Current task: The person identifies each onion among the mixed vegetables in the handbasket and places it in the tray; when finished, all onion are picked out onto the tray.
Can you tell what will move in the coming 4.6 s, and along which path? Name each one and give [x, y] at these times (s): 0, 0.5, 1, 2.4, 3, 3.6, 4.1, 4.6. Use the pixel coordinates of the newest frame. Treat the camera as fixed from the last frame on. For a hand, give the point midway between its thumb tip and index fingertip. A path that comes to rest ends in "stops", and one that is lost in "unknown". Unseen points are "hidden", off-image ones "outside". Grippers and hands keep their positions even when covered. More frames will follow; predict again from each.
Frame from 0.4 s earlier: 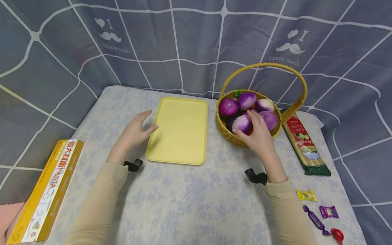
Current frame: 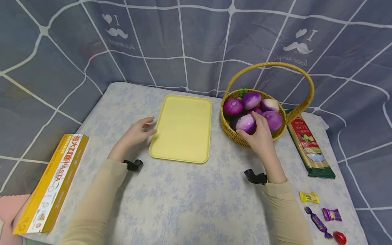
pale purple onion: [246, 125] [245, 125] [238, 116] [183, 113] stops
left hand: [153, 123] [154, 130] [153, 131] [154, 136] stops
right hand: [243, 121] [243, 122] [236, 115] [182, 110] [186, 110] [214, 116] [264, 115] [277, 117]

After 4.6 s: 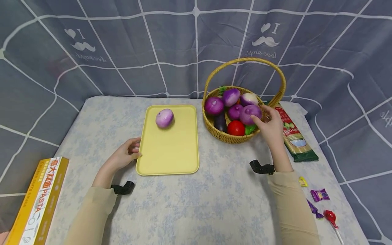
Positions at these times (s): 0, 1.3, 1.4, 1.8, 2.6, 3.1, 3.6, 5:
large mauve onion: [251, 115] [250, 114] [249, 114] [238, 114] [175, 133] [164, 139] [161, 137] [159, 135]
right hand: [255, 110] [249, 112] [248, 112] [237, 112] [174, 131] [162, 137] [160, 136] [184, 119]

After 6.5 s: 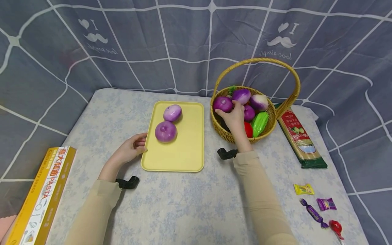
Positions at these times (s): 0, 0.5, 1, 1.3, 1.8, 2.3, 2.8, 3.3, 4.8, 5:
glossy dark purple onion: [223, 105] [223, 105] [224, 106] [220, 107] [197, 114] [189, 120] [189, 118] stops
right hand: [223, 105] [222, 106] [223, 106] [220, 106] [198, 114] [189, 119] [189, 118] [189, 115] [239, 104] [254, 102]

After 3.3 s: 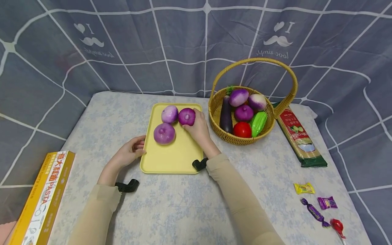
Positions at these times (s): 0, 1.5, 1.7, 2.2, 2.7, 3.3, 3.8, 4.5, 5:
white and purple onion: [257, 102] [257, 102] [257, 102] [257, 102] [257, 102] [257, 101] [257, 101] [242, 108] [213, 120]
right hand: [187, 117] [237, 104] [251, 102] [259, 102] [258, 101] [256, 102] [257, 101] [244, 109] [215, 121]

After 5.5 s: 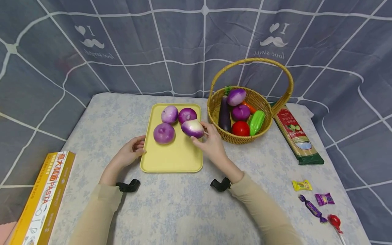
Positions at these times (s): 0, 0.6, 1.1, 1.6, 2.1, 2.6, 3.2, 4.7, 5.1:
white and purple onion: [193, 129] [187, 135] [185, 133] stops
right hand: [193, 130] [187, 135] [185, 134] [186, 136] [186, 135] [187, 133] [203, 122] [242, 108] [239, 110]

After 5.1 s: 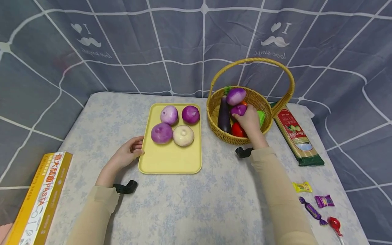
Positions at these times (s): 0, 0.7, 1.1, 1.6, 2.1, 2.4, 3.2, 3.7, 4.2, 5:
magenta onion: [239, 111] [239, 112] [241, 110] [233, 115] [202, 131] [186, 143] [166, 156] [164, 155] stops
right hand: [239, 110] [238, 112] [240, 111] [233, 114] [202, 131] [186, 143] [164, 156] [163, 155] [164, 154] [184, 140]

